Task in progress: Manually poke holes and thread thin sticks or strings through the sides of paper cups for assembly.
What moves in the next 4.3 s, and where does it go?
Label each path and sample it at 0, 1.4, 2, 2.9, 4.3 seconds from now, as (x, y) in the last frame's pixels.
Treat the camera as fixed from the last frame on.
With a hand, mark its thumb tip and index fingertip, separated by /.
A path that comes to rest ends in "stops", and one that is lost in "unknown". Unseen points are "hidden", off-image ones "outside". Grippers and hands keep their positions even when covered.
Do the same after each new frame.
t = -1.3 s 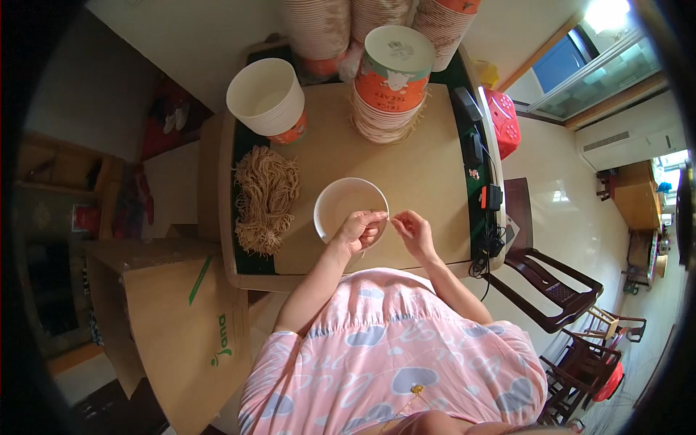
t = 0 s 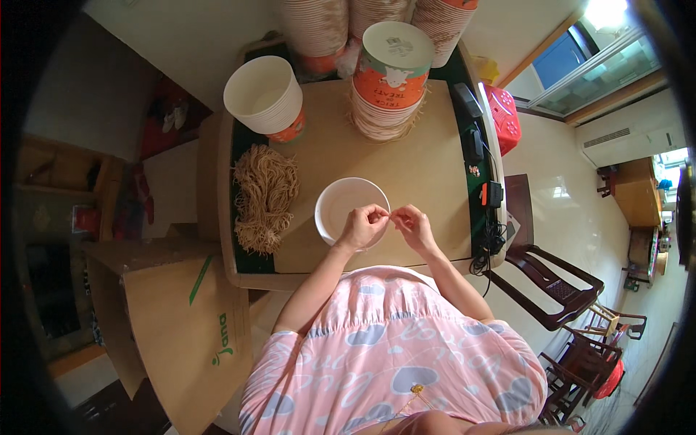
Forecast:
left hand: (386, 217)/(385, 216) (384, 218)/(382, 216) (382, 217)/(382, 219) (375, 215)/(376, 215) (366, 212)/(368, 214)

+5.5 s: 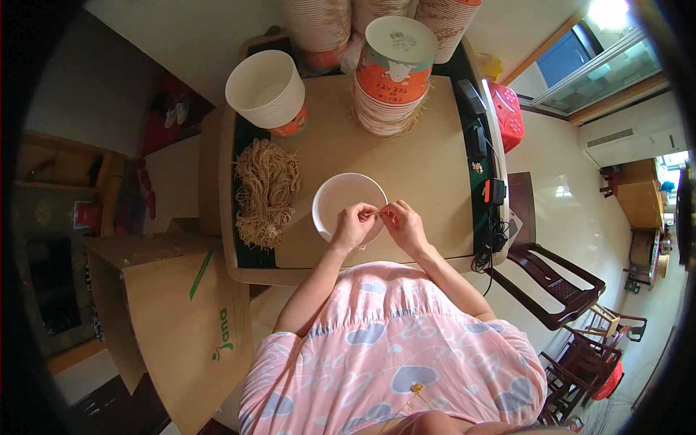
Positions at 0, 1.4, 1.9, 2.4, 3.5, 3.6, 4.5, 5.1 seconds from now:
orange and white paper bucket: (349, 209) (349, 208) (350, 210) (351, 212) (348, 214) (348, 213) (350, 193) (356, 185)
piece of tan twine: (377, 214) (378, 214) (379, 215) (380, 214) (380, 217) (383, 223) (382, 198) (348, 165)
left hand: (373, 213)/(373, 211) (375, 214)/(377, 207) (376, 215)/(376, 211) (379, 214)/(378, 211) (374, 220)/(375, 220) (378, 227)/(379, 230) (381, 222)/(378, 197) (324, 189)/(330, 167)

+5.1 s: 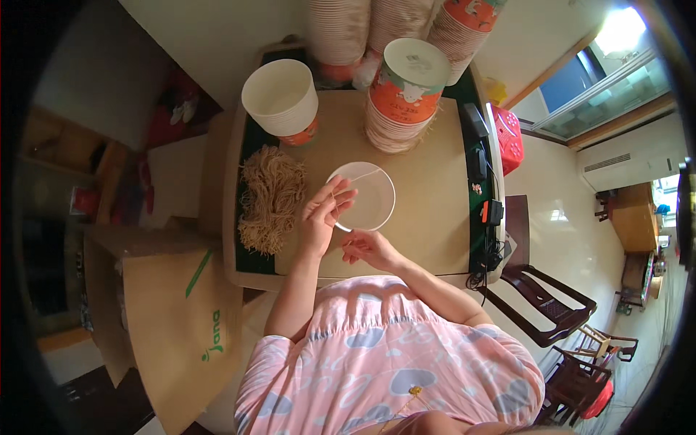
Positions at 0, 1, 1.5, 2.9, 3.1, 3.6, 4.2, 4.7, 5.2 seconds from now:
orange and white paper bucket: (362, 198) (375, 189) (367, 194) (357, 187) (357, 190) (369, 205) (374, 208) stops
piece of tan twine: (358, 178) (360, 210) (358, 220) (343, 201) (344, 203) (356, 209) (360, 209) stops
left hand: (333, 199)/(340, 178) (377, 226)/(374, 228) (380, 229)/(383, 213) (373, 211)/(378, 199) (380, 212)/(384, 200) (392, 218)/(394, 218) (395, 223)/(397, 219) (396, 221)/(397, 221) (400, 212)/(402, 219)
right hand: (346, 249)/(339, 237) (349, 269)/(342, 255) (395, 258)/(389, 244) (389, 210)/(386, 211) (391, 212)/(389, 211) (407, 220)/(408, 214) (401, 225)/(401, 207) (400, 227)/(403, 209) (404, 226)/(404, 220)

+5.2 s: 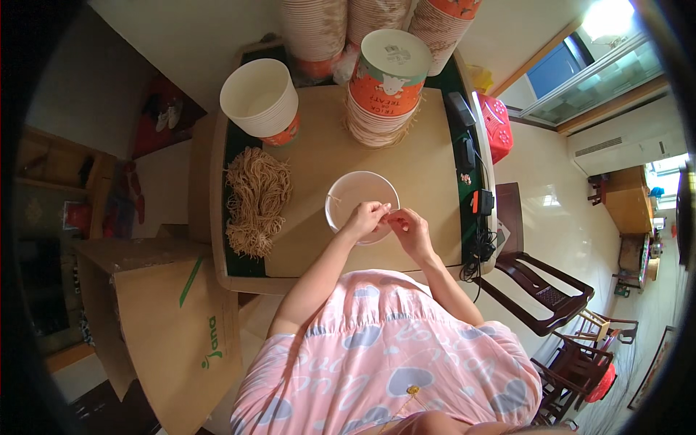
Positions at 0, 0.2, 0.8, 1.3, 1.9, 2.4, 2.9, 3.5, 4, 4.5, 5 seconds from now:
piece of tan twine: (346, 203) (343, 202) (341, 203) (340, 202) (340, 205) (338, 206) (339, 208) (338, 208) (336, 211) stops
left hand: (387, 207)/(389, 214) (392, 199)/(394, 207) (387, 213)/(388, 220) (392, 223)/(391, 221) (390, 222)/(389, 221) (391, 219)/(388, 218) (390, 222)/(388, 221) (378, 218)/(378, 219) (381, 219)/(382, 217) (376, 219)/(377, 214) (376, 220)/(377, 222)

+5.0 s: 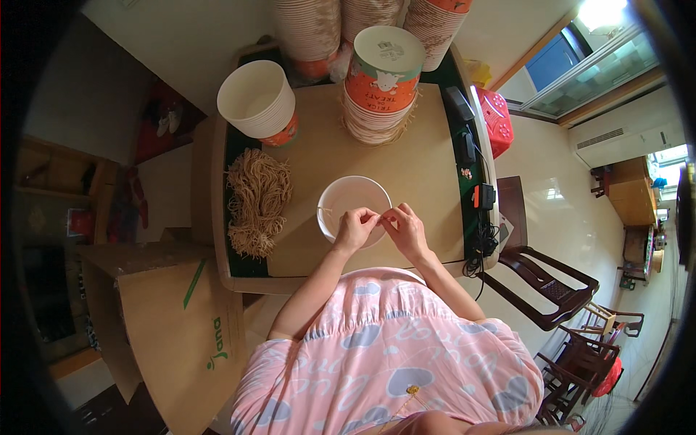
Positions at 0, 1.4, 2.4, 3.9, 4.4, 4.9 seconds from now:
orange and white paper bucket: (353, 210) (355, 212) (357, 225) (389, 43) (385, 65) (385, 65)
left hand: (377, 217)/(377, 219) (384, 221)/(385, 223) (324, 205)/(323, 208) (350, 60)/(350, 42) (278, 104)/(275, 94) (219, 109)/(217, 114)
right hand: (384, 221)/(386, 219) (393, 219)/(393, 215) (383, 193)/(384, 199) (437, 74)/(428, 60) (417, 131)/(408, 125) (398, 166)/(390, 163)

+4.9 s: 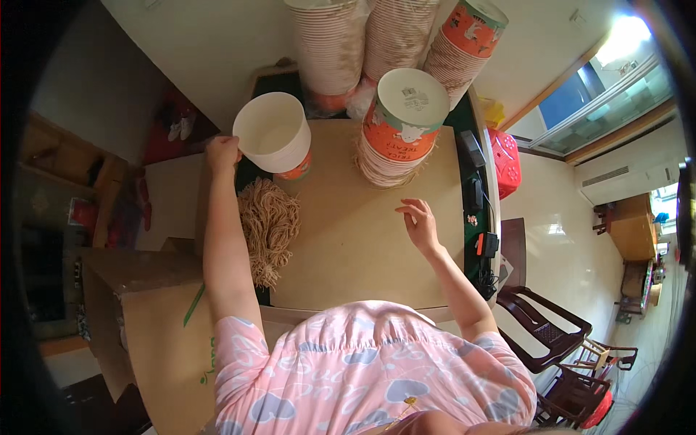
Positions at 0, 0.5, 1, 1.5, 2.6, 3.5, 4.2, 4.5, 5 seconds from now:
orange and white paper bucket: (271, 129) (277, 128) (268, 109) (354, 250) (369, 253) (369, 253) (369, 253) (369, 253) (365, 249)
piece of tan twine: hidden hidden hidden hidden (237, 244) (360, 304) (378, 289) (384, 278) (405, 259)
left hand: (236, 135)/(233, 139) (243, 138)/(242, 141) (233, 126)/(234, 128) (320, 249)/(317, 241) (246, 265)/(245, 265) (350, 310)/(348, 308) (368, 296)/(367, 292) (380, 277)/(378, 275) (402, 261)/(390, 237)
right hand: (409, 213)/(401, 210) (406, 228)/(399, 227) (403, 237)/(395, 235) (392, 249)/(391, 235) (382, 298)/(374, 291) (381, 298)/(378, 295) (385, 297)/(381, 276) (389, 281)/(390, 275) (411, 243)/(410, 243)

